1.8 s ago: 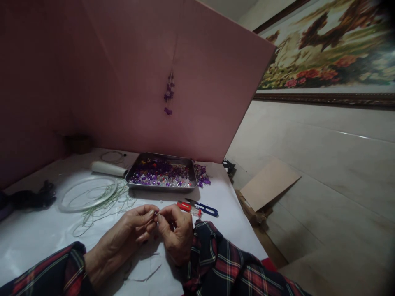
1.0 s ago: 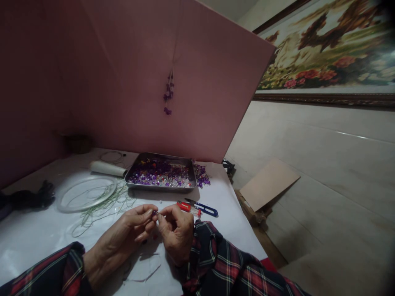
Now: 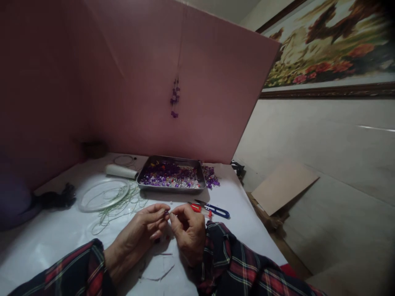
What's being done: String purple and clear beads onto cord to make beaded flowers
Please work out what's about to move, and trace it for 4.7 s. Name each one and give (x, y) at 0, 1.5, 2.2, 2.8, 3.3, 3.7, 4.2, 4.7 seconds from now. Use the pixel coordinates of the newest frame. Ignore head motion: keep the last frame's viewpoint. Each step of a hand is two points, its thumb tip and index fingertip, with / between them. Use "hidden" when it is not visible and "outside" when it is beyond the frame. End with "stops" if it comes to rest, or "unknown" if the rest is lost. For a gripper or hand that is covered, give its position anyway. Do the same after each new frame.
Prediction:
left hand: (169, 211)/(169, 209) (173, 213)/(170, 219) (172, 209)/(166, 218) stops

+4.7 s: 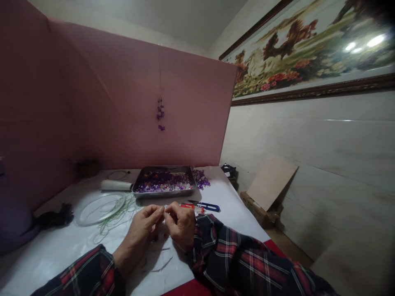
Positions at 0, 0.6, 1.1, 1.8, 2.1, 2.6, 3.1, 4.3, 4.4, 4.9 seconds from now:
left hand: (166, 207)/(163, 217) (166, 207)/(162, 218) (166, 207)/(161, 219) (166, 206)/(162, 218) (166, 207)/(163, 217) (166, 206)/(162, 217) (166, 207)/(163, 216) (167, 207)/(164, 215) (165, 205)/(162, 213) (162, 213)/(163, 206)

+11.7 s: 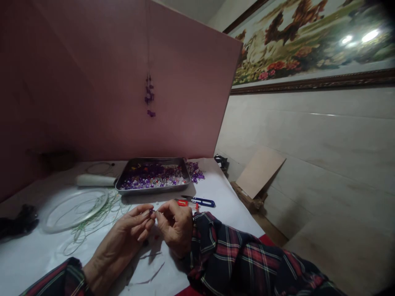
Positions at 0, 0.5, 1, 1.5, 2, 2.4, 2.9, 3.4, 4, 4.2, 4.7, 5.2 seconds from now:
left hand: (152, 219)/(150, 208) (151, 219)/(149, 208) (152, 218)/(150, 209) (153, 218)/(152, 210) (152, 218)/(151, 210) (153, 219)/(152, 210) (154, 219)/(153, 211) (154, 219)/(153, 211) (153, 218)/(151, 210) (153, 219)/(152, 209) (158, 212)/(155, 215) (156, 210)/(152, 214)

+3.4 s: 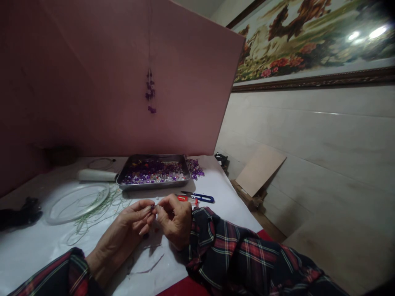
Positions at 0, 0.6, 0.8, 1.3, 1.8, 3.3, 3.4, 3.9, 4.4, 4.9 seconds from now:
left hand: (154, 212)/(153, 204) (152, 212)/(152, 203) (152, 213)/(152, 203) (158, 205)/(155, 209) (156, 203)/(152, 208) (152, 211)/(154, 203) stops

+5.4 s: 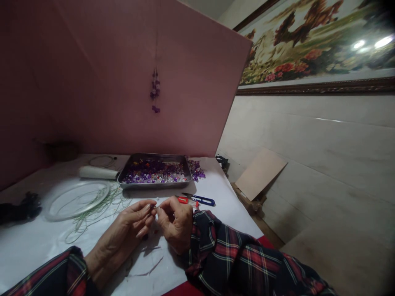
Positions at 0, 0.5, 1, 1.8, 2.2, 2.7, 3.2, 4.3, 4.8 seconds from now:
left hand: (154, 211)/(155, 204) (154, 212)/(155, 203) (154, 212)/(154, 203) (159, 204)/(156, 212) (158, 202)/(156, 208) (156, 200)/(153, 212) (154, 199)/(153, 205) (153, 211)/(152, 202) (154, 210)/(154, 203)

